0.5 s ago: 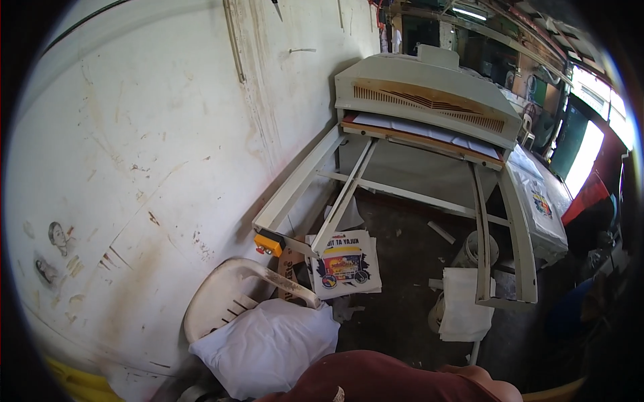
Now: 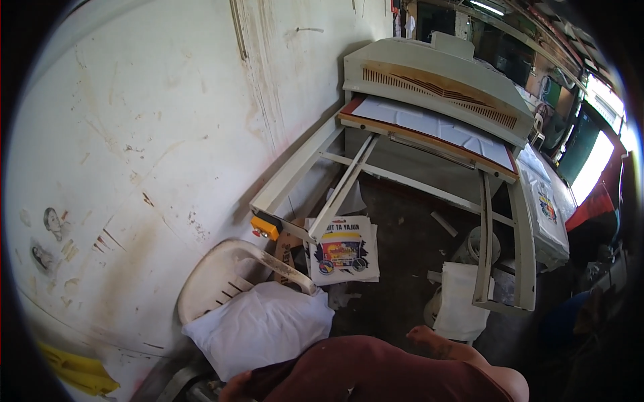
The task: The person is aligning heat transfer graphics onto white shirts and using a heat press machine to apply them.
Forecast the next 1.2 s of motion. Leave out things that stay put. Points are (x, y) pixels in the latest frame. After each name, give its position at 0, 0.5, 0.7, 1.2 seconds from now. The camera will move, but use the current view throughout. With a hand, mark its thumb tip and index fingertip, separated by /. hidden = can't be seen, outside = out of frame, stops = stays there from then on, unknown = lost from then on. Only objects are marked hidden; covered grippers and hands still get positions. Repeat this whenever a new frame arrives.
left hand: (249, 368)/(250, 370) (309, 378)/(311, 376) (314, 359)/(316, 358) (280, 277)/(281, 277)
right hand: (407, 334)/(411, 336) (431, 328)/(431, 327) (432, 331)/(432, 331) (412, 315)/(415, 319)

